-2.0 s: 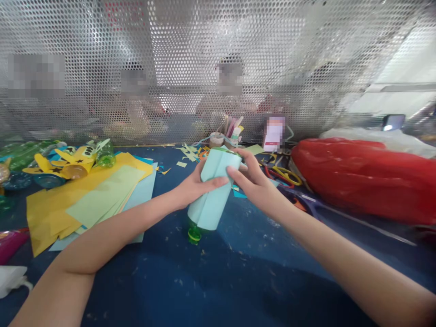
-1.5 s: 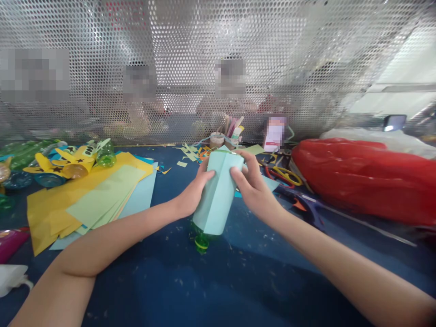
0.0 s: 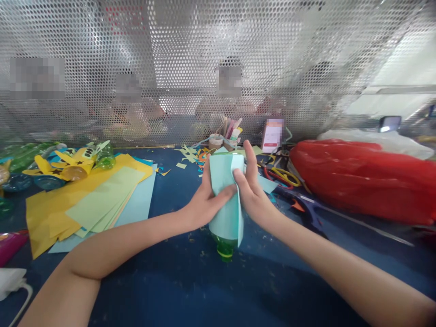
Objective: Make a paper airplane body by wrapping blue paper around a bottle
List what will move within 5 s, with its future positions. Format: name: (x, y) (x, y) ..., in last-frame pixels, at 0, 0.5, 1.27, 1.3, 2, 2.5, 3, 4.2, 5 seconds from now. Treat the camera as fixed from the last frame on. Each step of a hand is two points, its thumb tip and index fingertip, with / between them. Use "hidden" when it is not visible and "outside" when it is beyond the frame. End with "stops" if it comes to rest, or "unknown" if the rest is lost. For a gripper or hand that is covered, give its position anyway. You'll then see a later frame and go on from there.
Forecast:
green bottle wrapped in light blue paper: (227, 200) (228, 201) (228, 199) (228, 199) (229, 199) (235, 201) (205, 173) (213, 199) (203, 189)
left hand: (235, 182)/(209, 154) (236, 186)/(209, 154) (240, 186)/(211, 149) (240, 186)/(211, 149) (238, 187)/(215, 149) (256, 206)/(221, 146) (208, 158)/(184, 146) (190, 206)/(201, 175) (193, 196)/(194, 179)
right hand: (235, 169)/(243, 139) (232, 171)/(245, 136) (233, 167)/(236, 137) (233, 167)/(236, 137) (233, 167)/(238, 137) (248, 165)/(255, 128) (214, 177)/(214, 162) (226, 203)/(213, 185) (210, 192)/(207, 177)

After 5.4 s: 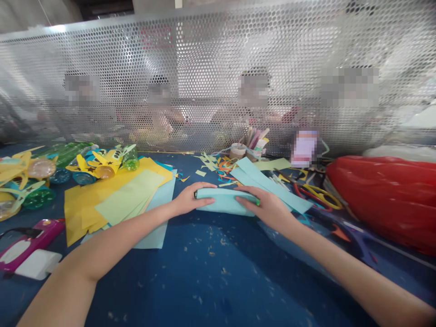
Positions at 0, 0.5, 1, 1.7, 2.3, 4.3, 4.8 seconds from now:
green bottle wrapped in light blue paper: (226, 201) (225, 200) (226, 200) (226, 201) (226, 201) (225, 191) (221, 189)
dark blue hot glue gun: (349, 233) (349, 233) (349, 233) (349, 233) (349, 233) hidden (262, 207)
left hand: (214, 199)/(217, 188) (212, 196)/(216, 188) (212, 195)/(217, 188) (212, 194)/(217, 190) (211, 198)/(217, 193) (207, 189)/(211, 184) (206, 187)/(210, 182)

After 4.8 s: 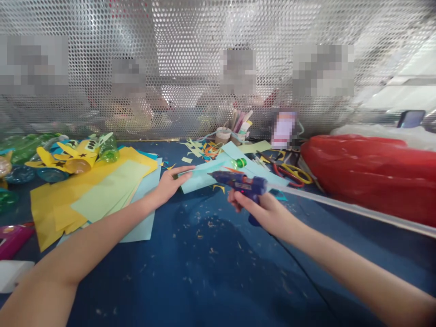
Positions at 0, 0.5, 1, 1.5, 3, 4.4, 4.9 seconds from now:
dark blue hot glue gun: (247, 188) (227, 180) (259, 173) (228, 180) (221, 180) (305, 182) (321, 199)
left hand: (192, 173)/(196, 168) (194, 176)/(198, 170) (194, 177)/(199, 171) (195, 178)/(199, 171) (199, 182)/(200, 171) (198, 180)/(199, 172) (197, 179)/(199, 172)
right hand: (234, 191)/(233, 203) (216, 185)/(228, 205) (243, 176)/(255, 198) (215, 184)/(231, 205) (209, 185)/(221, 199) (289, 178)/(281, 191) unknown

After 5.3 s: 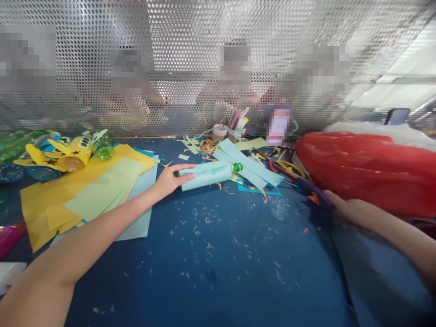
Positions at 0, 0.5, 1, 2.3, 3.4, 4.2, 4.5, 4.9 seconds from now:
thin bright blue paper strip: (289, 182) (291, 182) (281, 142) hidden hidden hidden hidden hidden
left hand: (194, 175)/(196, 169) (194, 175)/(196, 168) (195, 175)/(196, 169) (198, 180)/(201, 175) (190, 180)/(197, 172) (190, 182)/(192, 176) (190, 180)/(190, 174) (189, 176)/(184, 165)
right hand: (321, 192)/(340, 206) (285, 182)/(287, 183) (276, 156)/(276, 150) (222, 180)/(212, 173) (227, 183)/(220, 171) (219, 185)/(207, 173) (224, 183)/(217, 173) (229, 177)/(234, 160)

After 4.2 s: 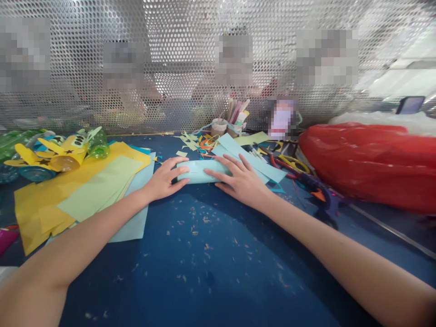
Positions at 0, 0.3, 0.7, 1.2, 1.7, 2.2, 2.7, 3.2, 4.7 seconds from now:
left hand: (187, 181)/(189, 174) (187, 178)/(186, 172) (186, 175)/(180, 162) (172, 156)/(169, 153) (185, 174)/(179, 151) (183, 172)/(177, 151) (180, 170)/(182, 157) (185, 176)/(188, 160) (187, 176)/(191, 164)
right hand: (218, 183)/(205, 171) (223, 180)/(215, 170) (228, 174)/(233, 157) (231, 166)/(233, 159) (230, 164)/(231, 166) (238, 159)/(237, 159) (231, 165)/(231, 160) (215, 184)/(213, 165) (207, 174)/(199, 166)

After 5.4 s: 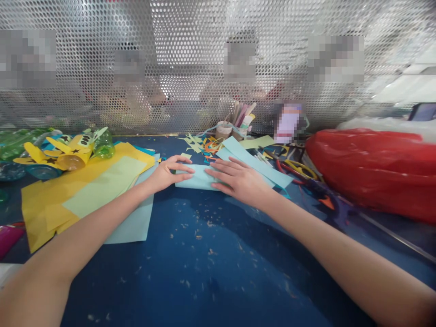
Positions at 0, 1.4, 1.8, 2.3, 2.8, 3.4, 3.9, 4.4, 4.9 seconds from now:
green bottle wrapped in light blue paper: (203, 177) (209, 175) (202, 169) stops
dark blue hot glue gun: (334, 202) (356, 182) (255, 177) (210, 181) (211, 177) (217, 175) (232, 173) (225, 173) (243, 170)
left hand: (191, 176)/(193, 172) (192, 178)/(191, 164) (189, 174)/(186, 159) stops
right hand: (213, 184)/(205, 173) (315, 184)/(321, 189) (238, 195)/(238, 194) (198, 194)/(211, 205) (200, 189)/(211, 201) (204, 179)/(213, 198) (219, 176)/(230, 197) (211, 178)/(224, 199) (232, 172)/(240, 194)

